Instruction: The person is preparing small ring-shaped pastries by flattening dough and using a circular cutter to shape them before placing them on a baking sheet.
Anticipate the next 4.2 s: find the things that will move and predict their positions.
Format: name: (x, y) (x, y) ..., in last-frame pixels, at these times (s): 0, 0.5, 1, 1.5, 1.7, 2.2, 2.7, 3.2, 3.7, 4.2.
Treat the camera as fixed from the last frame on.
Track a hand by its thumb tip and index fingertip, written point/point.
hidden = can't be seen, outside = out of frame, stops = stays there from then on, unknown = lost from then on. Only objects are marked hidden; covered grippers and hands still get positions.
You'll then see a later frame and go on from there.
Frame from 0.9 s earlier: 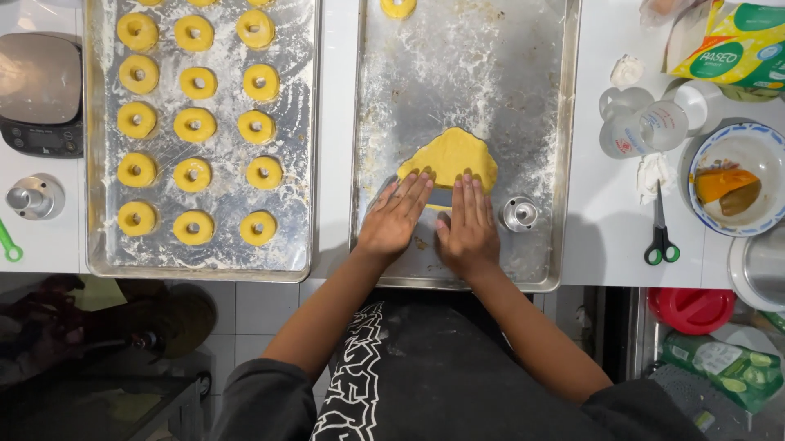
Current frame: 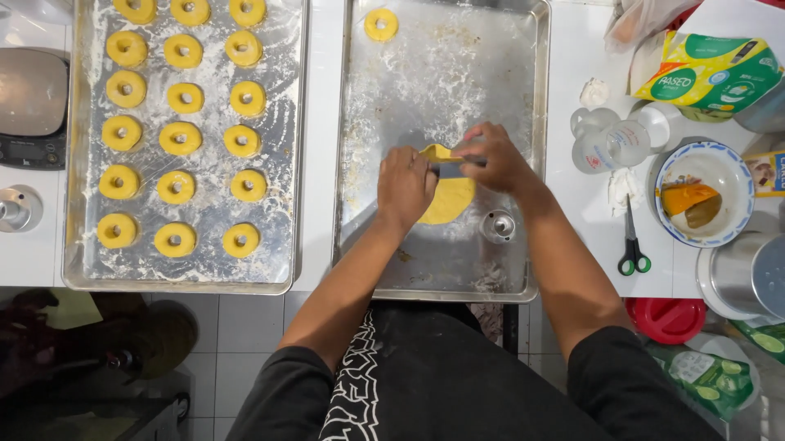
yellow dough sheet: (442, 187) (433, 181) (435, 186) (437, 180) (418, 188) (441, 186) (433, 185) stops
small grey rolling pin: (449, 163) (454, 194) (460, 230) (421, 174) (417, 180) (396, 189) (356, 204) (504, 184) stops
round metal doughnut cutter: (498, 227) (498, 227) (498, 227) (498, 227) (498, 227) (498, 227) (498, 227) (503, 245) (508, 262) (457, 230)
left hand: (430, 171)/(424, 165) (456, 193)/(446, 159) (447, 247)/(457, 231) (419, 134)/(413, 117) (421, 138)/(421, 109) (398, 158)/(407, 139) (361, 169)/(364, 156) (408, 232)/(407, 189) (392, 191)/(381, 179) (389, 189)/(384, 183)
right hand: (462, 170)/(456, 154) (458, 178)/(477, 142) (485, 233)/(481, 219) (420, 206)/(443, 194) (430, 173)/(461, 152) (380, 190)/(409, 170) (336, 205)/(334, 180) (495, 206)/(512, 184) (505, 270)/(517, 251) (456, 244)/(459, 219)

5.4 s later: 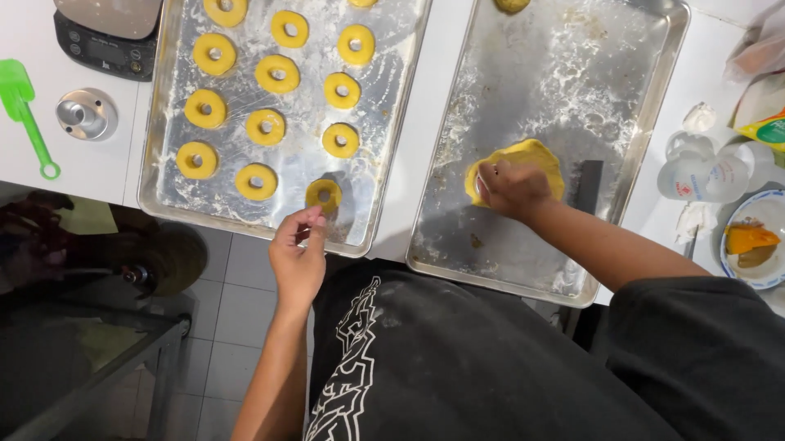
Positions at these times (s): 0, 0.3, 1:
left hand: (319, 222)/(320, 210) (275, 228)/(273, 215) (277, 213)/(278, 201)

